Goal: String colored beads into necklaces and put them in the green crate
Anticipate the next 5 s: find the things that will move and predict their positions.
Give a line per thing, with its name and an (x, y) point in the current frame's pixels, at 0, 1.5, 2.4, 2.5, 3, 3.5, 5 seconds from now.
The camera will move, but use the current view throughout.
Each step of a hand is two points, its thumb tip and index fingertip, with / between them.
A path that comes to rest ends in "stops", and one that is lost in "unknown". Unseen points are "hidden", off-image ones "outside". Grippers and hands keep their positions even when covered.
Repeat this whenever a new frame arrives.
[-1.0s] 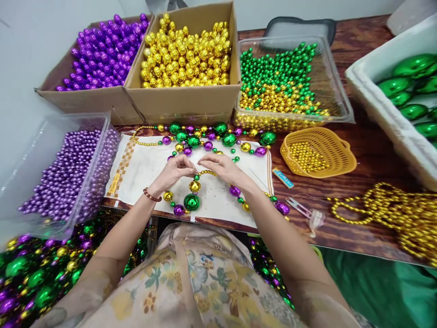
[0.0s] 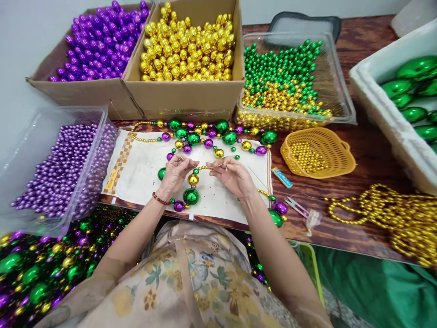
green, purple and gold bead necklace: (203, 177) (214, 179) (210, 179) (210, 180) (211, 180) (212, 179) (228, 187)
pink thread snips with tag: (297, 207) hidden (204, 169) (204, 169) (204, 169) (242, 165) (313, 210)
left hand: (191, 159)/(185, 161) (198, 154)/(189, 156) (196, 154)/(189, 158) (197, 154)/(189, 158) (197, 155)/(190, 157) (194, 154)/(186, 155) (277, 282)/(277, 271)

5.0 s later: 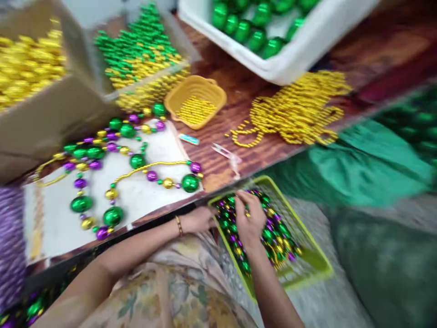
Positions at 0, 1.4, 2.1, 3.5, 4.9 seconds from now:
green, purple and gold bead necklace: (126, 180) (96, 188) (74, 198) (87, 195) (111, 191)
blue lighter with orange top: (189, 139) (117, 166) (97, 178) (104, 183) (131, 198)
left hand: (220, 230)/(220, 220) (94, 201)/(86, 194) (87, 204)/(60, 197) (92, 209)/(91, 191) (116, 213)/(107, 198)
right hand: (235, 198)/(229, 193) (113, 173)/(112, 170) (88, 188)/(87, 187) (89, 195)/(96, 191) (117, 190)/(130, 201)

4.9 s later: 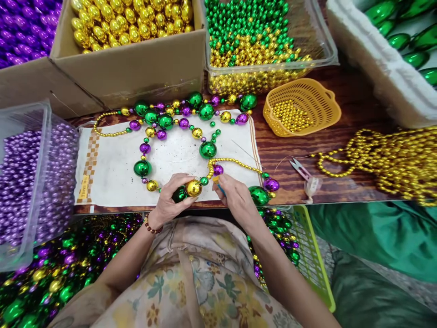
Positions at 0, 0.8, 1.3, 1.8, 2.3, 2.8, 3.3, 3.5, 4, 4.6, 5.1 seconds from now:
green, purple and gold bead necklace: (203, 173) (209, 175) (212, 178) (213, 178) (212, 175) (213, 176) (214, 177) (214, 177) (210, 174) (211, 175) (210, 180)
blue lighter with orange top: (218, 188) (225, 181) hidden hidden hidden hidden hidden hidden (230, 179) (224, 178) (221, 189)
left hand: (195, 196)/(196, 179) (200, 200)/(201, 184) (201, 201)/(205, 186) (203, 203)/(206, 186) (198, 199)/(201, 182) (198, 201)/(201, 184) (203, 203)/(204, 184) (203, 203)/(205, 184) (189, 193)/(194, 186) (187, 183)/(194, 176) (188, 194)/(195, 179)
right hand: (216, 176)/(214, 190) (222, 178)/(225, 202) (224, 181)/(220, 198) (225, 181)/(222, 197) (220, 177)/(219, 193) (219, 179)/(216, 196) (221, 180)/(217, 196) (222, 181)/(218, 195) (222, 177)/(217, 182) (210, 180)/(215, 185) (207, 188)/(208, 188)

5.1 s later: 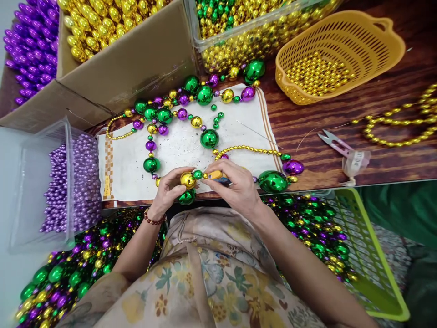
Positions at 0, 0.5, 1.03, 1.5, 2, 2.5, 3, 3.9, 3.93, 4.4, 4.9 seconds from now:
green, purple and gold bead necklace: (207, 169) (203, 167) (198, 166) (206, 161) (214, 163) (210, 161) (212, 162) (212, 162) (212, 163) (211, 161) (205, 157)
blue lighter with orange top: (218, 178) (207, 183) (209, 169) (218, 159) (230, 175) (230, 178) hidden hidden hidden hidden (295, 140)
left hand: (184, 187)/(193, 170) (179, 184)/(182, 173) (177, 179)/(186, 171) (204, 182)/(205, 175) (218, 181)/(216, 175) (212, 171)/(210, 167) (215, 175)/(214, 171) (219, 175)/(216, 173) (219, 175)/(216, 173) (212, 173)/(213, 169) (203, 170)/(201, 166)
right hand: (203, 179)/(205, 178) (191, 187)/(190, 181) (200, 169)/(198, 168) (213, 161)/(209, 156) (230, 167)/(232, 189) (226, 172)/(223, 178) (221, 160)/(226, 179) (224, 160)/(232, 171) (224, 160)/(232, 171) (226, 158)/(230, 174) (286, 144)/(282, 134)

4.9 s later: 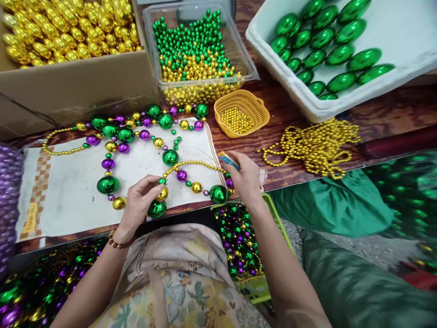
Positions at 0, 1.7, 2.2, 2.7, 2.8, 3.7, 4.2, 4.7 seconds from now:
green, purple and gold bead necklace: (166, 173) hidden (408, 158) (361, 286) (324, 282) (245, 247) (243, 242) (243, 242)
blue lighter with orange top: (229, 160) (215, 144) stops
left hand: (164, 185)/(163, 182) (168, 186)/(169, 154) (245, 235)/(256, 209) (252, 201)/(246, 213) (255, 225)/(244, 228) (245, 231)/(236, 215) (232, 226)/(232, 220) (233, 223)/(233, 218)

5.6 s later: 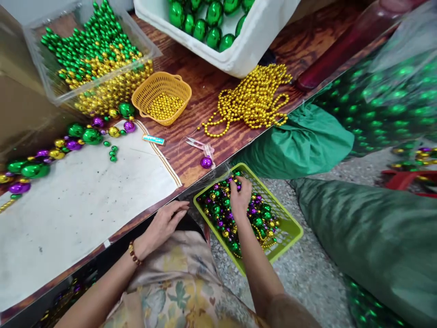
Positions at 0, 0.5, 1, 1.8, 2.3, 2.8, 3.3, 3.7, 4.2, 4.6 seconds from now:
single large purple bead: (206, 162) (200, 156) (56, 195) (63, 169) stops
thin white thread: hidden hidden hidden hidden (7, 204) (17, 225) (155, 247) (107, 196) hidden hidden
left hand: (187, 211)/(192, 205) (165, 214)/(174, 206) (61, 192)/(66, 189) (67, 178)/(61, 169) (28, 204)/(35, 199) (12, 229)/(25, 231) (132, 263)/(139, 264) (57, 237)/(58, 237) (137, 178)/(138, 174) (159, 163)/(159, 163)
right hand: (230, 182)/(233, 177) (198, 160)/(201, 151) (121, 194)/(110, 183) (119, 183)/(119, 184) (94, 192)/(97, 193) (47, 235)/(29, 217) (171, 176)/(180, 176) (159, 162)/(161, 163) (189, 134)/(189, 136) (184, 139)/(184, 140)

